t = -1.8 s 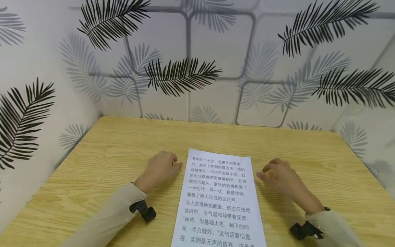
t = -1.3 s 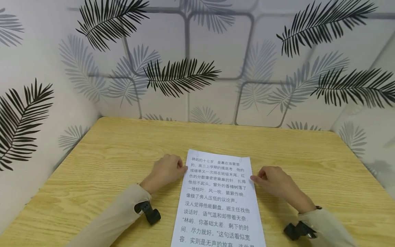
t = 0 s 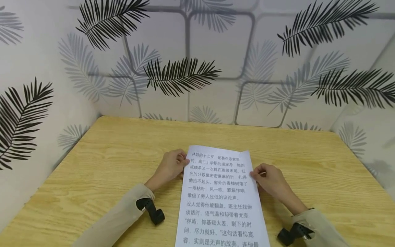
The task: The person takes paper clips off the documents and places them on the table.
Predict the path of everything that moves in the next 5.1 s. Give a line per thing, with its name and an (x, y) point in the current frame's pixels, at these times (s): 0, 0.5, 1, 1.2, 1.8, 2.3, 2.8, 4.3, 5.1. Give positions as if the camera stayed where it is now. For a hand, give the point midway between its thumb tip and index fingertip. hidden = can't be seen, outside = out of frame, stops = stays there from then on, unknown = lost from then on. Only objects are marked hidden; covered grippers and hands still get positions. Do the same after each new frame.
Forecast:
stack of white printed documents: (220, 196) (219, 184) (225, 178) (224, 177) (224, 175) (224, 175) (223, 177) (223, 180) (223, 180)
small white paper clip: hidden (247, 135) (259, 122) (260, 120) (260, 119) (258, 119) (258, 118) (260, 122) (261, 121)
left hand: (191, 158) (187, 144) (190, 139) stops
right hand: (249, 171) (252, 155) (260, 147) (260, 146) (261, 145) (261, 145) (265, 144) (272, 128) (259, 120)

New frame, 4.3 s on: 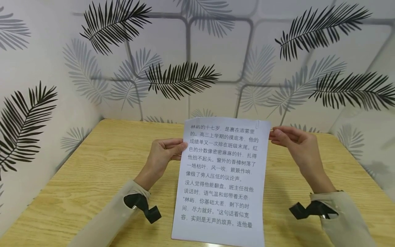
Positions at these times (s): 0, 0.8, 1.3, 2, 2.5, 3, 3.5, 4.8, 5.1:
small white paper clip: (257, 124) (258, 123) hidden hidden hidden hidden (271, 122) (280, 124) (283, 127)
right hand: (269, 130) (257, 123) (253, 123) (253, 125) (255, 126) (257, 126) (263, 124) (273, 126) (275, 128)

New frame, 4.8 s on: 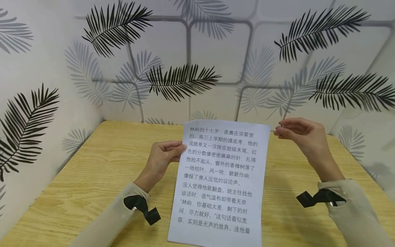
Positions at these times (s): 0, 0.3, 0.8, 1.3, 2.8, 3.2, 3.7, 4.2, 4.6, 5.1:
small white paper clip: (280, 125) (283, 128) (283, 135) (286, 140) (292, 161) (292, 165) (291, 167) (279, 184) stops
right hand: (273, 127) (275, 130) (276, 135) (277, 139) (282, 157) (283, 159) (282, 161) (281, 166) (281, 163) (282, 158)

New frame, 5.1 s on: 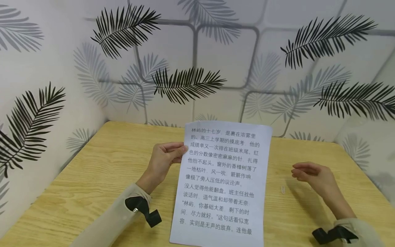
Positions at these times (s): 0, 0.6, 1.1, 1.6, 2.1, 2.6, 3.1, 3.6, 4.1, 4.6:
right hand: (287, 164) (276, 143) (274, 128) (267, 121) (260, 115) (244, 111) (227, 114) (212, 123) (202, 124) (200, 126)

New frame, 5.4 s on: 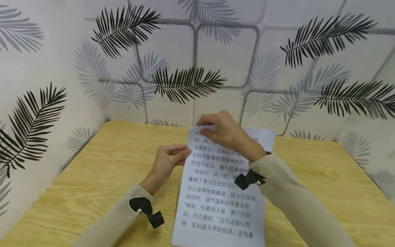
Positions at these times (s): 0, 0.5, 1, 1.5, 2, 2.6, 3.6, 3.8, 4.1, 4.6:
small white paper clip: hidden hidden (209, 116) (228, 112) (250, 109) (263, 114) (284, 131) (286, 137) (295, 145) (292, 163)
right hand: (200, 130) (200, 127) (206, 120) (223, 116) (244, 113) (255, 117) (275, 134) (279, 138) (286, 146) (283, 161)

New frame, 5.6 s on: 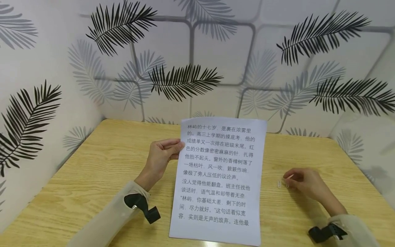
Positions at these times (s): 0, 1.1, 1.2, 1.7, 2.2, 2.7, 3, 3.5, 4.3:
left hand: (186, 142) (186, 142) (186, 141) (186, 141) (186, 142) (186, 141) (186, 141) (188, 145) (187, 156)
right hand: (278, 175) (277, 176) (277, 176) (268, 167) (253, 172) (253, 173) (253, 171) stops

